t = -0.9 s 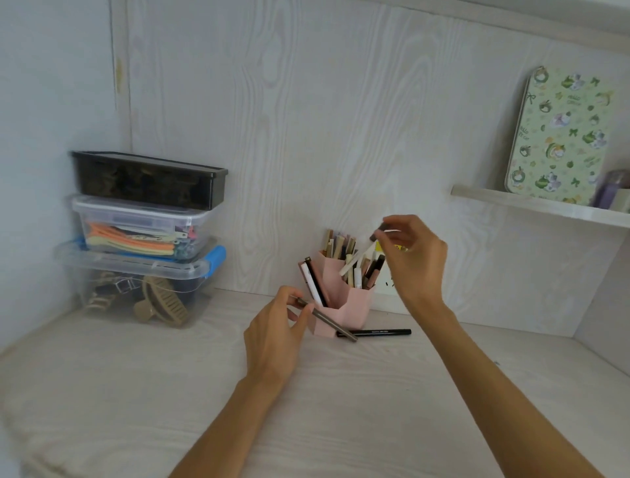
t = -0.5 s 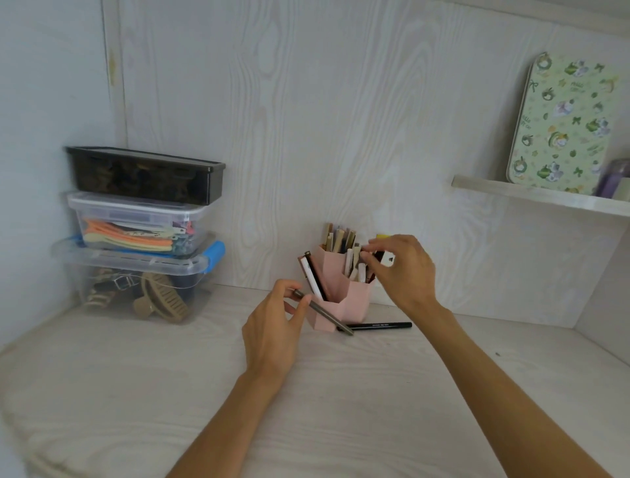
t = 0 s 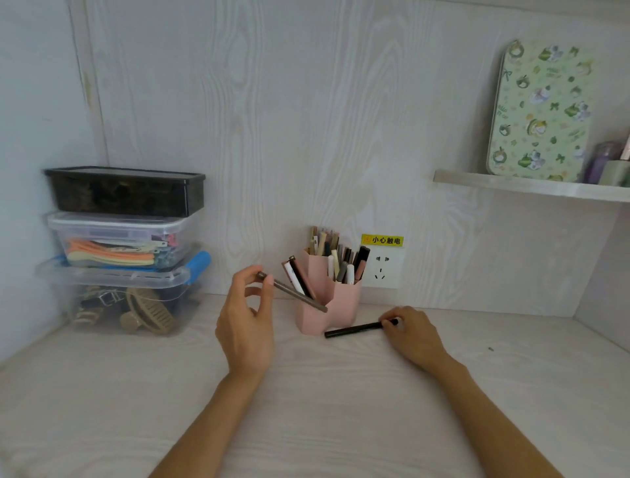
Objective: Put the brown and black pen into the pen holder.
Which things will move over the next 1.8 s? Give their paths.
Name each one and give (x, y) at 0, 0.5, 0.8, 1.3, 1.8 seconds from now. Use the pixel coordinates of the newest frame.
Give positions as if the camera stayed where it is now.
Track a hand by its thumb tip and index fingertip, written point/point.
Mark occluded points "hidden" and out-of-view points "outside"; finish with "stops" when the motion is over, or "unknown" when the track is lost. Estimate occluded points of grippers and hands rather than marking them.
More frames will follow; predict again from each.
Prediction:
brown pen: (292, 292) (311, 231) hidden hidden hidden
black pen: (361, 328) (351, 328) (360, 317) (393, 247) (338, 264)
left hand: (269, 278)/(262, 267) (302, 211)/(297, 203) (309, 257)/(302, 239) (303, 307)/(298, 292) (300, 307)/(296, 292)
right hand: (385, 319)/(377, 319) (372, 317)/(370, 322) (381, 300)/(381, 294) (416, 230)/(437, 230) (349, 246)/(344, 243)

